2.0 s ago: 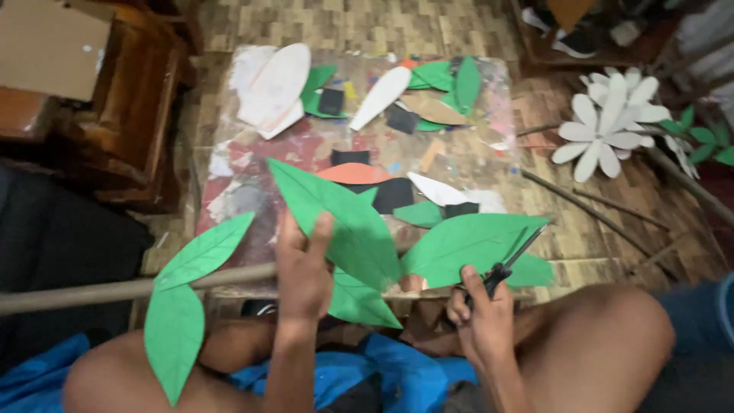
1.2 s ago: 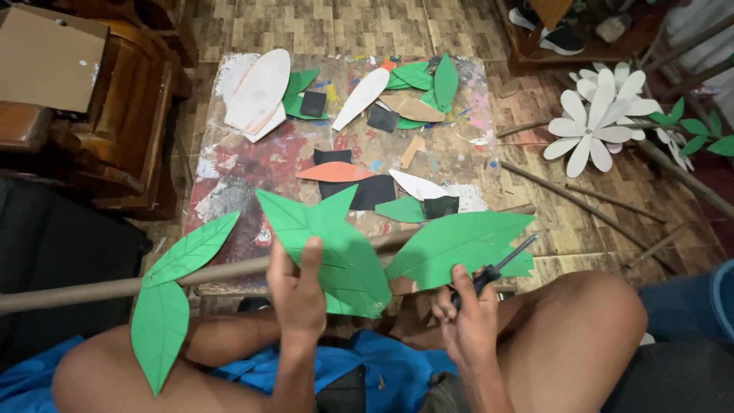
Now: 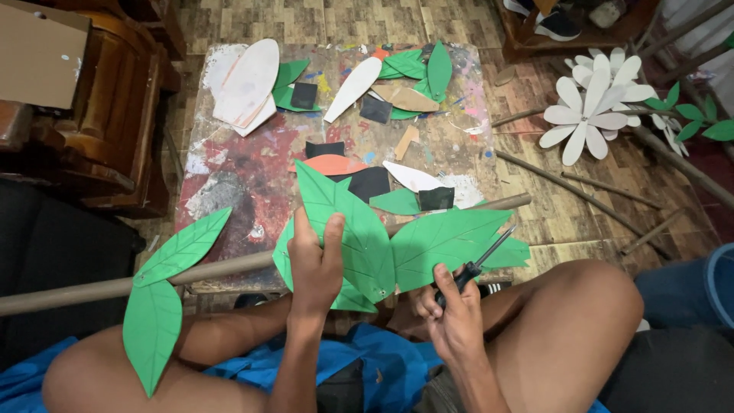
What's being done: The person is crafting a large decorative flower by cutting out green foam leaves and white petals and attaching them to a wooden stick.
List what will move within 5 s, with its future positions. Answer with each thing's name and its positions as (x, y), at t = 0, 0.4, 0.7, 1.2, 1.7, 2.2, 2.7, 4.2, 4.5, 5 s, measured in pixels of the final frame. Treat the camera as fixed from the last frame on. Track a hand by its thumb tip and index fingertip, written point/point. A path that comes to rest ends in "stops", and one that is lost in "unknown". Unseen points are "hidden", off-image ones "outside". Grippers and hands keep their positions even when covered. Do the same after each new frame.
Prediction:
large green foam leaf: (350, 232) (347, 228) (338, 229) (346, 228) (353, 221) (360, 222) (361, 226) (363, 234) (367, 231) (267, 224)
large green foam leaf: (447, 243) (443, 243) (434, 243) (444, 243) (450, 244) (452, 245) (453, 246) (450, 234) (453, 230) (354, 208)
black-handled screwdriver: (470, 270) (466, 270) (466, 268) (472, 271) (471, 272) (473, 273) (474, 274) (448, 276) (455, 272) (454, 253)
left hand: (337, 219)/(334, 222) (332, 213)/(330, 212) (311, 207)/(320, 191) (325, 208)/(331, 203) (340, 209)/(318, 177) (352, 210)/(327, 174) (350, 213)/(333, 191) (351, 219)/(325, 198) (363, 229)/(331, 206) (328, 261)/(325, 267)
right hand: (444, 271)/(447, 278) (441, 270)/(441, 278) (438, 270)/(440, 272) (443, 270)/(446, 278) (444, 269)/(442, 278) (445, 272)/(440, 276) (448, 273)/(448, 279) (404, 291)/(421, 293) (412, 286)/(428, 287) (443, 269)/(440, 257)

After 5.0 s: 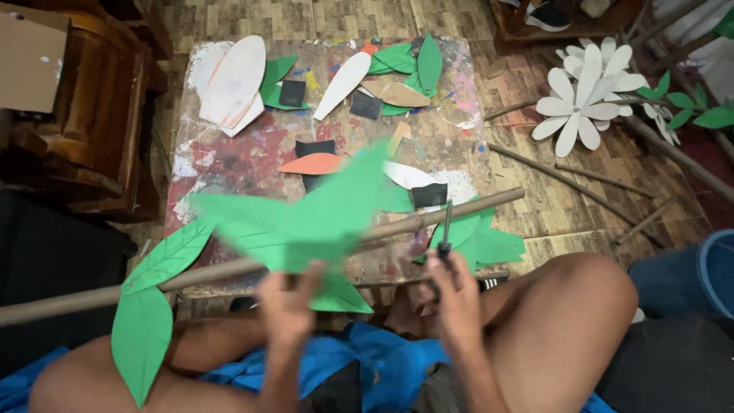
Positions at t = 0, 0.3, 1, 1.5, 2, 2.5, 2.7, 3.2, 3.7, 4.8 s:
large green foam leaf: (252, 226) (137, 255) (171, 250) (197, 250) (230, 264) (241, 283) (239, 289) (248, 287) (343, 252) (361, 235)
large green foam leaf: (342, 206) (225, 197) (258, 196) (279, 193) (328, 175) (347, 176) (352, 176) (364, 177) (401, 224) (420, 221)
black-handled screwdriver: (444, 249) (440, 245) (352, 210) stops
small metal screw: hidden hidden hidden hidden (321, 267) (327, 275) (331, 275) (332, 275) (388, 283) (395, 278)
left hand: (317, 261)/(315, 267) (215, 272)/(209, 266) (239, 270)/(238, 267) (260, 271)/(254, 262) (308, 273)/(297, 276) (319, 286)/(305, 273) (318, 286)/(300, 273) (320, 288)/(303, 271) (382, 287)/(378, 284) (383, 282)/(381, 275)
right hand: (434, 265)/(430, 253) (436, 261)/(435, 247) (379, 181)/(374, 175) (380, 173)/(385, 173) (337, 277)/(329, 268) (343, 285)/(337, 275) (345, 288)/(341, 279) (342, 290)/(337, 278) (397, 291)/(396, 283) (404, 286)/(398, 282)

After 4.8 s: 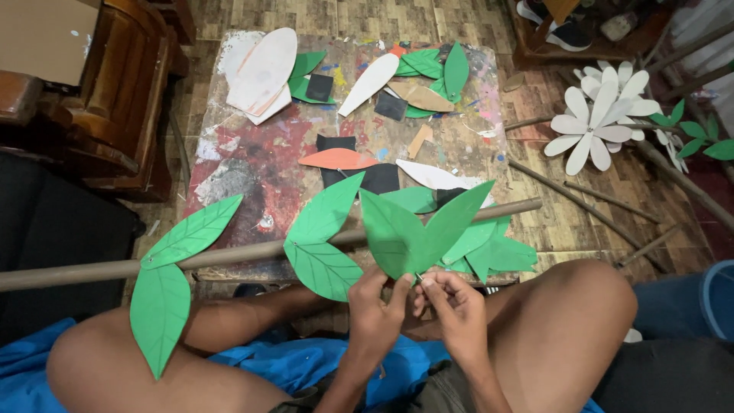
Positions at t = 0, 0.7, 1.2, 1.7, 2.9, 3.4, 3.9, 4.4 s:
large green foam leaf: (390, 233) (238, 142) (248, 162) (244, 165) (238, 169) stops
large green foam leaf: (450, 224) (302, 122) (300, 137) (297, 135) stops
black-handled screwdriver: (379, 208) (379, 208) (379, 208) (379, 208) (379, 208) (379, 208) (379, 208) (414, 176)
small metal screw: (417, 278) (291, 172) (291, 179) hidden (288, 183) (287, 179) stops
left hand: (408, 280)/(406, 273) (281, 176)/(282, 189) (286, 185)/(281, 195) (280, 190)/(276, 199) (284, 185)/(287, 182) stops
right hand: (427, 286)/(420, 282) (299, 169)/(295, 174) (292, 173)/(293, 178) (295, 177)/(292, 183) (294, 182)/(294, 188) (310, 157)/(308, 164) (450, 203)/(446, 202) (417, 189)/(423, 180)

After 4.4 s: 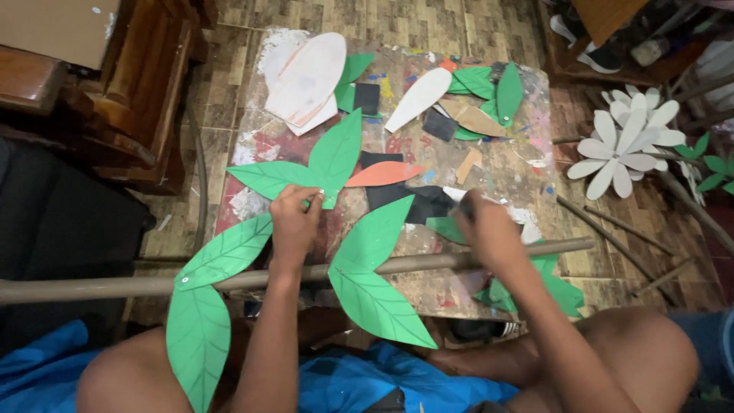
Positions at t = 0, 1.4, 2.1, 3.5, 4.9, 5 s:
large green foam leaf: (335, 154) (330, 148) (318, 163) (326, 146) (347, 118) (352, 120)
black-handled screwdriver: (466, 210) (333, 171) (325, 169) (338, 179) (322, 180) hidden
right hand: (459, 219)/(465, 209) (343, 171)/(334, 165) (339, 167)/(320, 142) (351, 167)/(360, 168) (322, 143)/(336, 152) (304, 145)/(323, 161)

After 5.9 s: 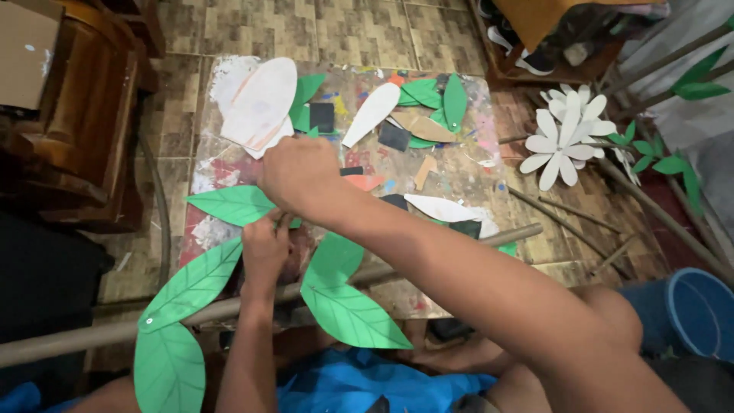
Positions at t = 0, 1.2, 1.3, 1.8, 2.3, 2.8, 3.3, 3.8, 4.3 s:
large green foam leaf: (233, 204) (233, 208) (233, 208) (233, 208) (232, 208) (234, 207) (234, 203) (232, 207) (208, 205)
large green foam leaf: (313, 133) (285, 173) (296, 153) (299, 156) (309, 141) (308, 143) (312, 139) (284, 173) (291, 166)
left hand: (291, 216)/(290, 213) (295, 223)/(291, 214) (293, 221)/(292, 210) (297, 223)/(284, 203) (298, 223)/(288, 207) (295, 220)/(287, 211) (298, 220)/(294, 213) (299, 240)/(285, 208) (276, 239)/(282, 204)
right hand: (269, 164)/(286, 170) (287, 192)/(282, 168) (299, 195)/(287, 186) (314, 175)/(293, 182) (281, 170)/(306, 181) (290, 183)/(294, 166) (274, 167)/(296, 180) (304, 181)/(295, 174) (298, 189)/(304, 181)

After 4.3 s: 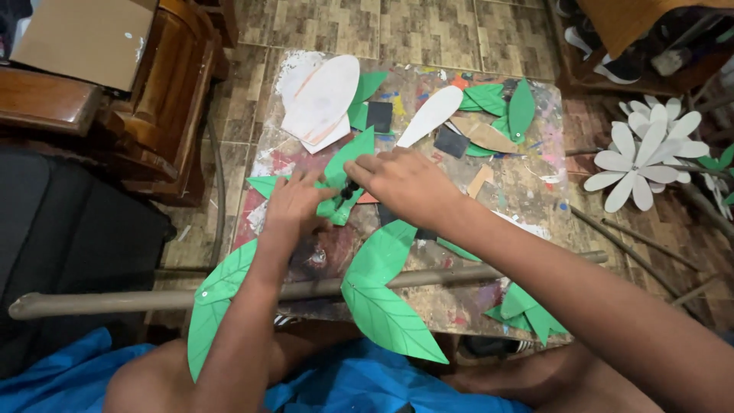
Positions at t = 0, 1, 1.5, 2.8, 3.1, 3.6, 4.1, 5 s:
large green foam leaf: (349, 158) (332, 178) (343, 172) (367, 138) (351, 154) (348, 160) (350, 156) (359, 144)
right hand: (358, 183)/(364, 176) (335, 187)/(347, 164) (358, 178)/(354, 164) (355, 183)/(353, 168) (337, 171)/(368, 178) (350, 161)/(383, 171) (329, 188)/(365, 188) (354, 180)/(359, 164)

